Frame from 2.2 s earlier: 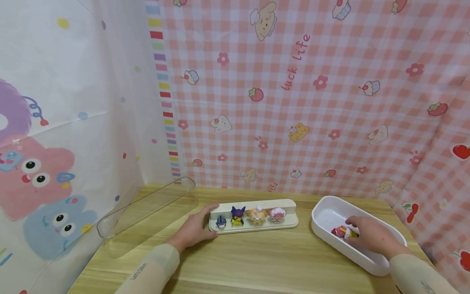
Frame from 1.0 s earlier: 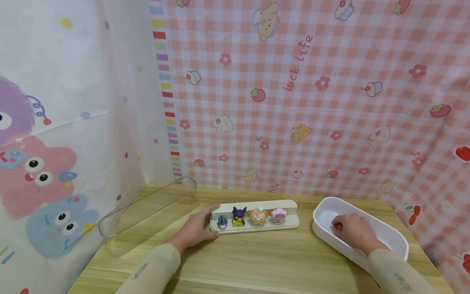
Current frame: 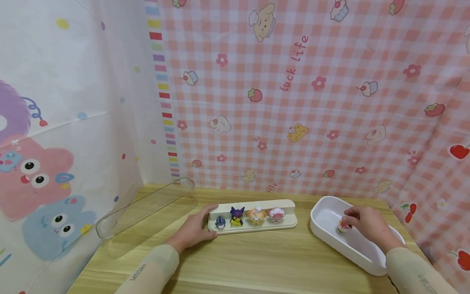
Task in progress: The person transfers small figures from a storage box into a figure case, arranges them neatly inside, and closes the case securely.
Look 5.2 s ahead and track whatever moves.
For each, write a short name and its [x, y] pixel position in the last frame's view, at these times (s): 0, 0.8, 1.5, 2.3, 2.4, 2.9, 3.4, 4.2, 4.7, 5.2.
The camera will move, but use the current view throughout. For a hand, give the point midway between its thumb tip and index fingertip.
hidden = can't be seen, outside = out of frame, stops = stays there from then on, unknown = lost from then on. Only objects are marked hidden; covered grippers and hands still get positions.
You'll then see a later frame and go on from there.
small pink bear figure: [344, 225] [347, 224] [347, 224] [307, 200] [301, 204] [292, 211] stops
right hand: [337, 213] [338, 215] [338, 219] [302, 199] [296, 202] [287, 209] stops

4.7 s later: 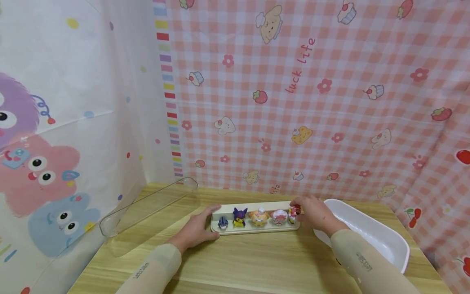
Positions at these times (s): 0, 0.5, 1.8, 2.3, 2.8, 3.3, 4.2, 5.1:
clear plastic case cover: [151, 216] [151, 216] [151, 216] [155, 215] [156, 215] [155, 213] [238, 181] [263, 194]
left hand: [220, 216] [220, 217] [172, 212] [140, 218] [135, 217] [132, 216] [205, 186] [232, 191]
right hand: [289, 209] [290, 209] [319, 213] [320, 218] [322, 219] [321, 216] [294, 177] [294, 187]

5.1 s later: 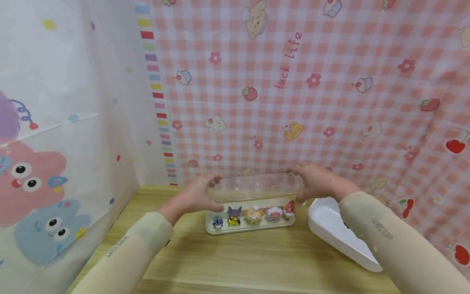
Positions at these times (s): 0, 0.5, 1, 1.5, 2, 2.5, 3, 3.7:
clear plastic case cover: [256, 192] [255, 196] [254, 197] [253, 198] [253, 200] [252, 202] [251, 207] hidden
left hand: [224, 190] [225, 192] [224, 192] [224, 194] [223, 197] [223, 199] [222, 202] unknown
right hand: [286, 183] [284, 186] [282, 189] [282, 189] [280, 192] [278, 193] [277, 196] unknown

